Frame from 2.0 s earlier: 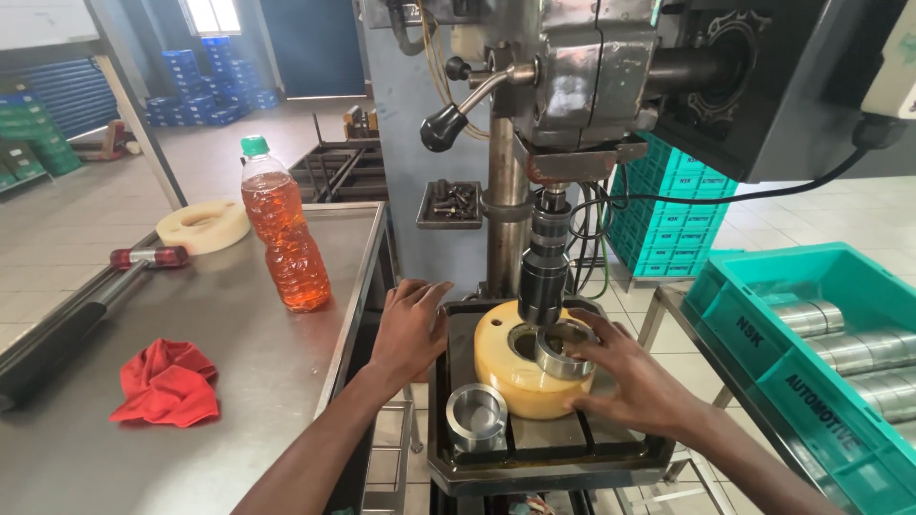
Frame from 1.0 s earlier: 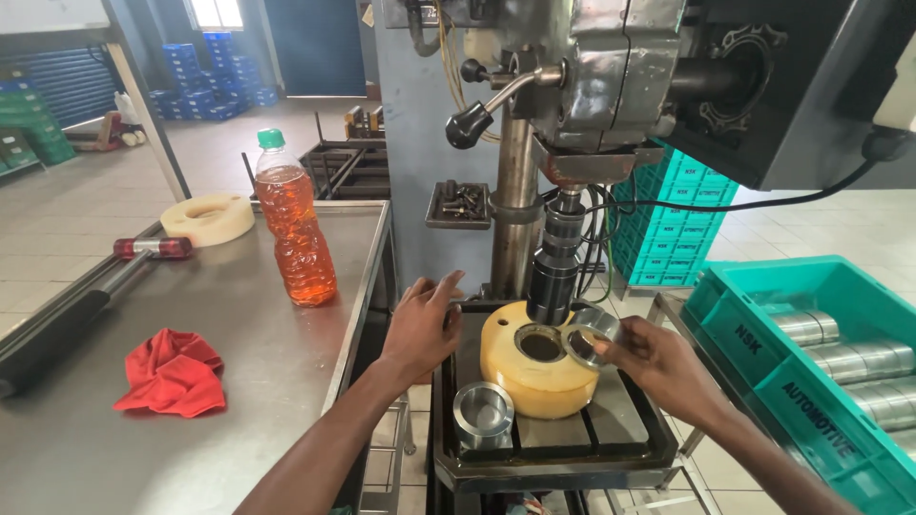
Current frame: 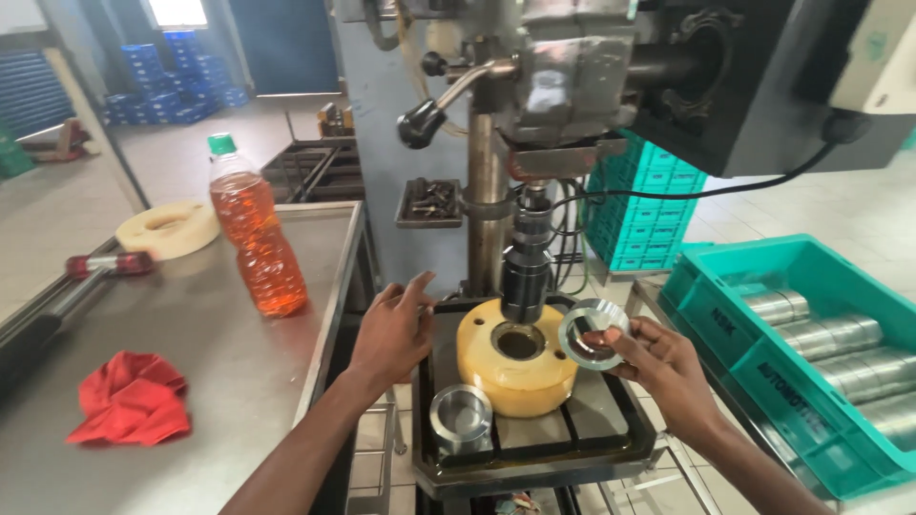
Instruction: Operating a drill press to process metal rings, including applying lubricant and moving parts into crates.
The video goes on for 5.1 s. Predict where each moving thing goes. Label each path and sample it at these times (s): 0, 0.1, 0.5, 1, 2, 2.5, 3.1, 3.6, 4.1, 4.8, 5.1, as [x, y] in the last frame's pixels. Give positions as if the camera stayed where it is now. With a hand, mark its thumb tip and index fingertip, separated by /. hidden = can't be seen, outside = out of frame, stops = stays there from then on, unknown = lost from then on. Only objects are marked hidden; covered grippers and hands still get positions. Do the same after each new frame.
shiny steel ring: [594, 333] [622, 330] [809, 280] [846, 279] [816, 306] stops
shiny steel ring: [461, 418] [461, 418] [461, 418] [461, 418] [461, 418] [461, 418] [459, 418] [528, 374] [545, 353] [544, 353] [569, 374]
left hand: [424, 317]/[428, 274] [427, 315]/[430, 274] [434, 313]/[436, 270] [399, 316]/[387, 288] [427, 314]/[428, 273] [437, 318]/[438, 279] [428, 323]/[429, 287] [429, 323]/[429, 288] [428, 323]/[431, 291] [266, 229]/[162, 232] [273, 229]/[193, 216]
right hand: [610, 334]/[600, 333] [645, 326]/[626, 324] [823, 278]/[817, 288] [836, 275]/[856, 290] [864, 277]/[849, 289] [585, 453]/[581, 412] [459, 468]/[467, 440] [537, 412]/[533, 402] [524, 386]/[551, 327] [517, 389]/[551, 343] [542, 405]/[571, 356]

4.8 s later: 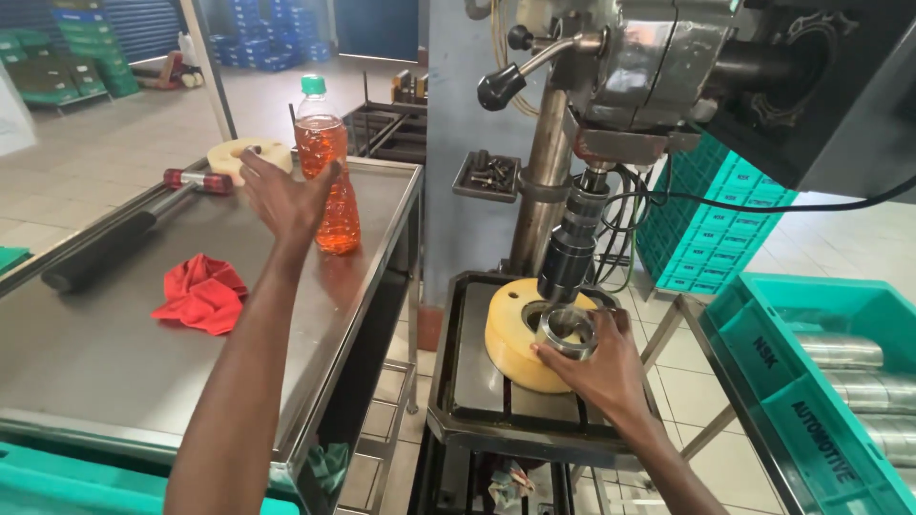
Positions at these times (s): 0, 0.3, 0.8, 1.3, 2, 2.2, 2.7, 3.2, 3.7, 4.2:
shiny steel ring: [567, 332] [587, 355] [645, 384] [643, 380] stops
plastic bottle of orange oil with green cap: [326, 170] [314, 174] [343, 171] [402, 265] [398, 231] [401, 220] [416, 211] [427, 202] stops
left hand: [335, 167]/[249, 153] [340, 170]/[275, 146] [359, 168]/[331, 135] [426, 265]/[457, 238] [430, 250]/[464, 223] [434, 243]/[473, 216] [457, 242]/[501, 217] [469, 243]/[515, 218] stops
right hand: [535, 354]/[575, 321] [555, 372]/[593, 335] [612, 390]/[657, 370] [609, 384]/[665, 363] [610, 385]/[659, 367] stops

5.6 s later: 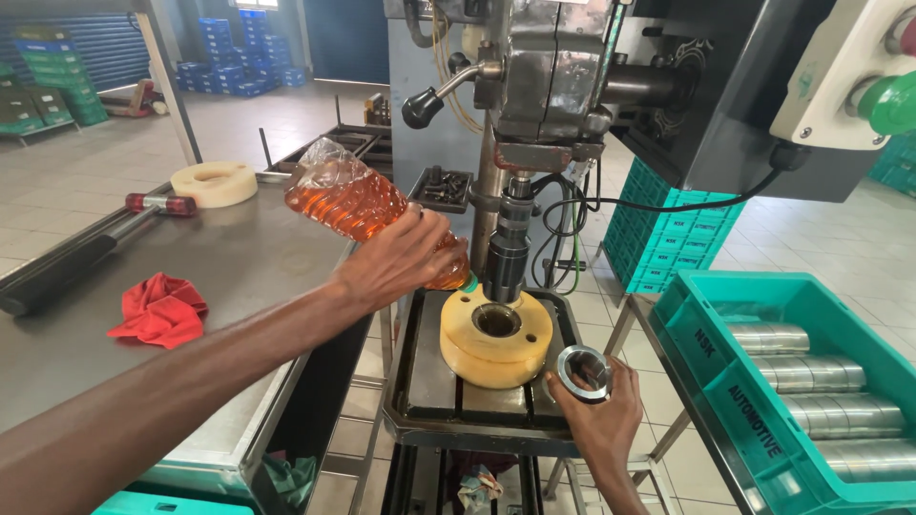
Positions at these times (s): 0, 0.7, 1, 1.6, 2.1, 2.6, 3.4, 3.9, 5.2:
shiny steel ring: [584, 373] [585, 372] [583, 373] [585, 373] [586, 372] [584, 373] [583, 370] [580, 370] [501, 315]
plastic bottle of orange oil with green cap: [376, 213] [378, 224] [373, 242] [360, 279] [355, 283] [327, 250] [274, 188] stops
left hand: [422, 253]/[461, 233] [417, 261]/[460, 240] [414, 264]/[447, 244] [384, 276]/[420, 256] [380, 304]/[407, 256] [345, 258]/[362, 205] [288, 184]/[250, 150] [302, 235]/[255, 213] [463, 324]/[471, 271]
right hand: [552, 377]/[597, 359] [552, 377]/[597, 359] [554, 377]/[597, 358] [550, 376]/[595, 358] [552, 375]/[602, 358] [550, 376]/[602, 360] [545, 373]/[593, 353] [546, 373]/[596, 355] [484, 329]/[522, 292]

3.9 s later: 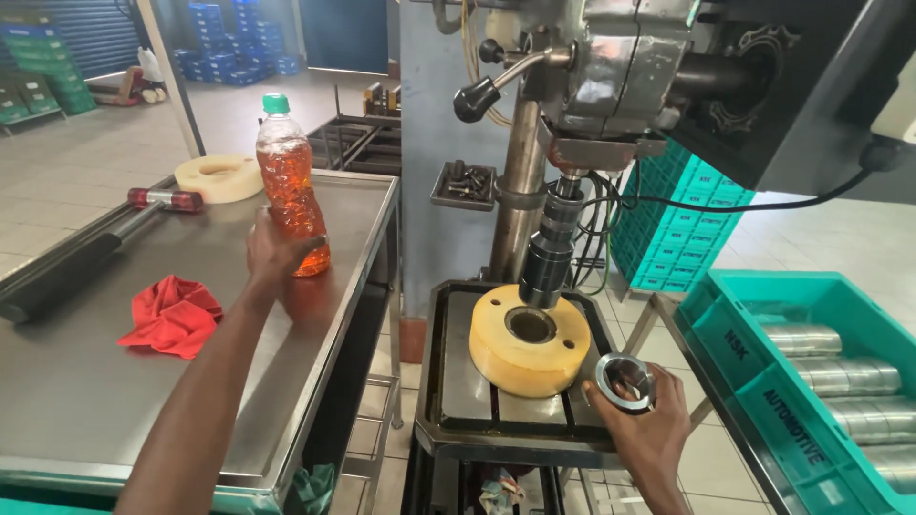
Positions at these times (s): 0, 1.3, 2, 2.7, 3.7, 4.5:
shiny steel ring: [625, 383] [540, 325] [538, 316] [533, 323] stops
left hand: [323, 236]/[273, 211] [502, 334]/[508, 277] [507, 333]/[504, 271] [458, 276]/[457, 249] [486, 308]/[493, 287] [487, 310]/[491, 285]
right hand: [591, 387]/[643, 368] [525, 340]/[561, 299] [523, 334]/[542, 287] [794, 272]/outside [573, 341]/[567, 320] [577, 335]/[567, 305]

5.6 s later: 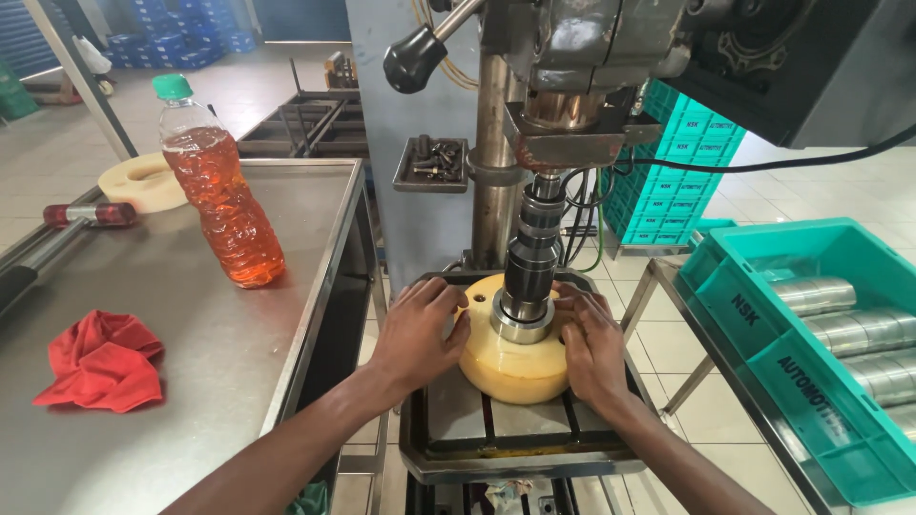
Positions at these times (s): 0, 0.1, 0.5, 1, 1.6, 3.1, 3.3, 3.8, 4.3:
left hand: [464, 316]/[459, 305] [467, 319]/[461, 307] [469, 322]/[464, 312] [470, 324]/[467, 316] [475, 324]/[470, 319] [473, 324]/[469, 315] [473, 324]/[470, 314] [473, 324]/[474, 309] [472, 327]/[485, 297]

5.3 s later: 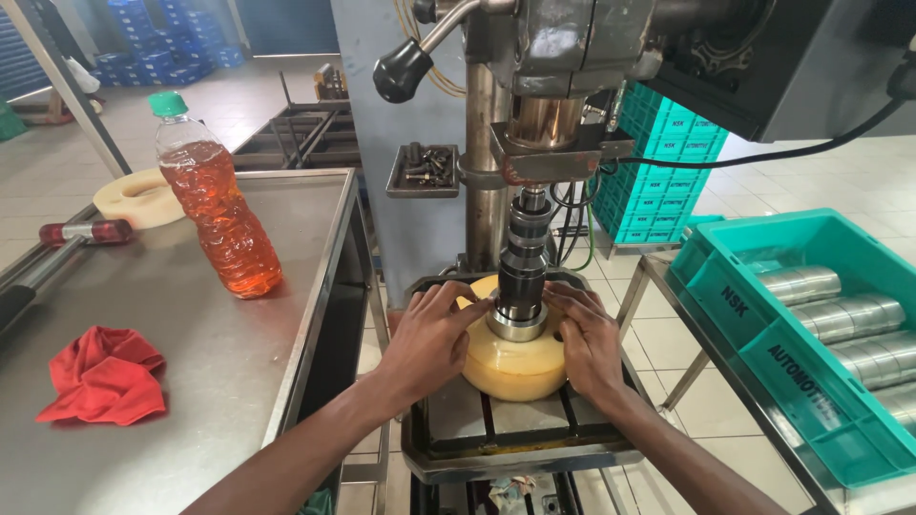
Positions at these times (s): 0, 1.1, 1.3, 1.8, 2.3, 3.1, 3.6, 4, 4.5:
left hand: [460, 333]/[491, 304] [467, 334]/[485, 308] [470, 335]/[490, 316] [470, 337]/[488, 316] [432, 311]/[446, 290] [428, 294]/[440, 277] [285, 421]/[291, 398] outside outside
right hand: [570, 323]/[546, 291] [544, 324]/[546, 287] [540, 328]/[546, 286] [535, 333]/[546, 285] [529, 334]/[546, 275] [534, 325]/[550, 277] [529, 331]/[546, 290] [543, 295]/[544, 297] [544, 321]/[561, 300]

